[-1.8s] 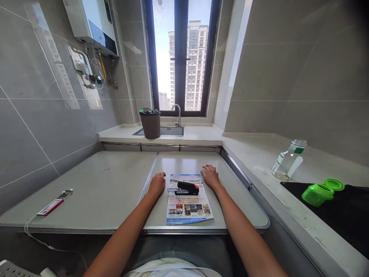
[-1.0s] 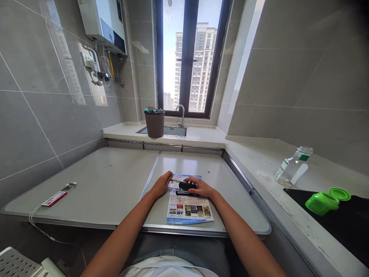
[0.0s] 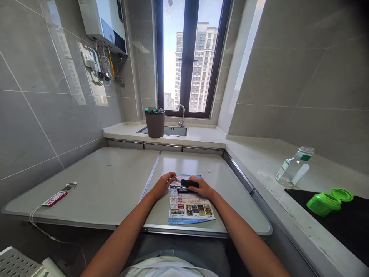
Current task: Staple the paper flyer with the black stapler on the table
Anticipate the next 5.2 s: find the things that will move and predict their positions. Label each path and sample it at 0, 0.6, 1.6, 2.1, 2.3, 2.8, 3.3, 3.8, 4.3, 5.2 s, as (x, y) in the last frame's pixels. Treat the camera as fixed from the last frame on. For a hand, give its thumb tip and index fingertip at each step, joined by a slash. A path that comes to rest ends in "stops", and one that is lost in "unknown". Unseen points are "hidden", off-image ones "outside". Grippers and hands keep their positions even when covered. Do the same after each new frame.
left hand: (175, 178)/(177, 178) (178, 185)/(178, 183) (179, 189)/(178, 186) stops

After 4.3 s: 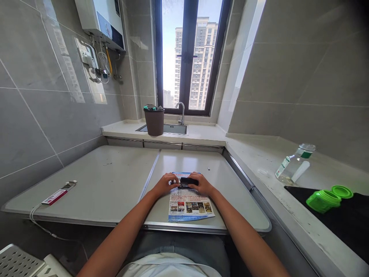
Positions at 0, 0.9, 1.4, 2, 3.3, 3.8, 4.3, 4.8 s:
black stapler: (189, 182) (189, 181) (193, 179) (187, 184) (204, 172) (205, 179) stops
printed paper flyer: (190, 197) (190, 197) (190, 197) (190, 197) (183, 194) (183, 193) (185, 195) (186, 198)
left hand: (180, 185)/(178, 184) (179, 185)/(179, 184) (176, 181)/(177, 182) (177, 185)/(177, 183) (165, 180)/(173, 177) (166, 179)/(173, 177) (169, 179)/(174, 177) (178, 188)/(182, 182)
right hand: (187, 186)/(187, 182) (187, 185)/(186, 181) (191, 182)/(191, 179) (184, 187)/(185, 183) (205, 173)/(203, 172) (202, 170)/(205, 178) (198, 171)/(202, 181) (198, 170)/(201, 179)

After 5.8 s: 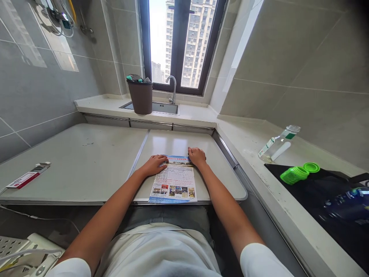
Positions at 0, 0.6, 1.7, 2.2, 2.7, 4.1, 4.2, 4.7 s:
black stapler: (194, 160) (196, 159) (196, 159) (195, 158) (195, 158) (180, 160) (184, 160) (199, 155)
printed paper flyer: (175, 179) (175, 179) (175, 179) (175, 179) (175, 179) (178, 177) (183, 177) (197, 170)
left hand: (166, 165)/(169, 162) (167, 166)/(169, 163) (167, 166)/(169, 163) (167, 166)/(169, 163) (166, 166)/(169, 163) (161, 160)/(165, 160) (157, 159)/(160, 158) (147, 156)/(143, 152)
right hand: (189, 148)/(190, 156) (187, 149)/(188, 155) (186, 149)/(188, 155) (185, 152)/(187, 155) (184, 151)/(186, 154) (178, 162)/(180, 161) (182, 162)/(183, 160) (196, 157)/(195, 155)

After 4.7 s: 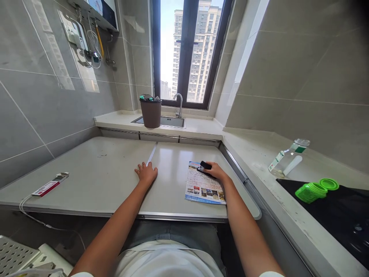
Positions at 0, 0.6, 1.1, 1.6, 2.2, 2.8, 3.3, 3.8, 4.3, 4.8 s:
black stapler: (206, 168) (209, 171) (208, 171) (208, 171) (207, 171) (208, 171) (207, 171) (202, 173) (186, 171) (176, 170)
printed paper flyer: (205, 184) (206, 184) (205, 185) (204, 185) (204, 185) (204, 185) (204, 185) (193, 186) (175, 185) (167, 184)
right hand: (203, 170)/(202, 167) (216, 156)/(215, 166) (209, 161)/(214, 167) (208, 163)/(212, 168) (208, 163)/(212, 168) (208, 164)/(212, 168) (208, 163)/(211, 164) (204, 167)/(201, 162) (190, 173)/(183, 162) (180, 170)/(174, 157)

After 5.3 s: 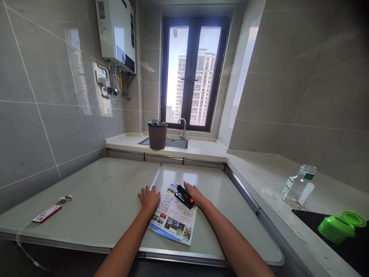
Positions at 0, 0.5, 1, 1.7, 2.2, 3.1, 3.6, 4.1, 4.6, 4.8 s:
black stapler: (184, 197) (197, 202) (204, 203) (205, 202) (205, 200) (196, 202) stops
printed paper flyer: (175, 214) (190, 221) (199, 222) (199, 222) (200, 219) (200, 216) (201, 217) (199, 217) stops
left hand: (158, 192)/(154, 187) (158, 192)/(154, 188) (158, 192)/(154, 188) (178, 202)/(182, 199) (181, 210)/(185, 206) (181, 210)/(183, 205) (180, 200)/(182, 199) (184, 211)/(186, 205) (183, 208)/(186, 204) (183, 208)/(186, 204)
right hand: (189, 199)/(183, 182) (197, 200)/(191, 188) (204, 197)/(198, 188) (201, 200)/(201, 195) (203, 201)/(199, 192) (196, 203)/(191, 195) (201, 206)/(197, 202) (203, 206)/(196, 200) stops

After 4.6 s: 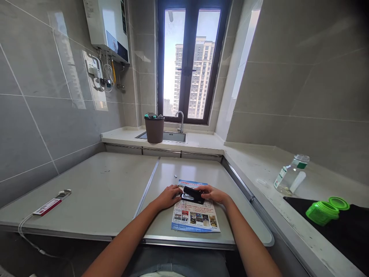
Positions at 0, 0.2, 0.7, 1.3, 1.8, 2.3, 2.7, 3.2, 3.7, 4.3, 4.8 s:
black stapler: (193, 195) (193, 195) (193, 196) (192, 196) (192, 196) (189, 191) (186, 186) (186, 186) (187, 186) (194, 193) (193, 193)
left hand: (181, 198)/(183, 195) (181, 198)/(183, 195) (180, 199)/(183, 194) (180, 199)/(183, 194) (180, 198)/(183, 194) (180, 197)/(182, 189) (179, 187)/(180, 185) (177, 189)/(180, 187) (173, 184)/(174, 183) (175, 181)/(177, 176) (180, 191)/(181, 191)
right hand: (201, 197)/(193, 191) (201, 197)/(194, 191) (201, 197)/(194, 191) (201, 197)/(194, 191) (199, 197)/(193, 191) (191, 196)/(188, 190) (196, 189)/(186, 186) (194, 189)/(185, 189) (198, 188)/(190, 185) (197, 196)/(195, 193) (188, 193)/(185, 183)

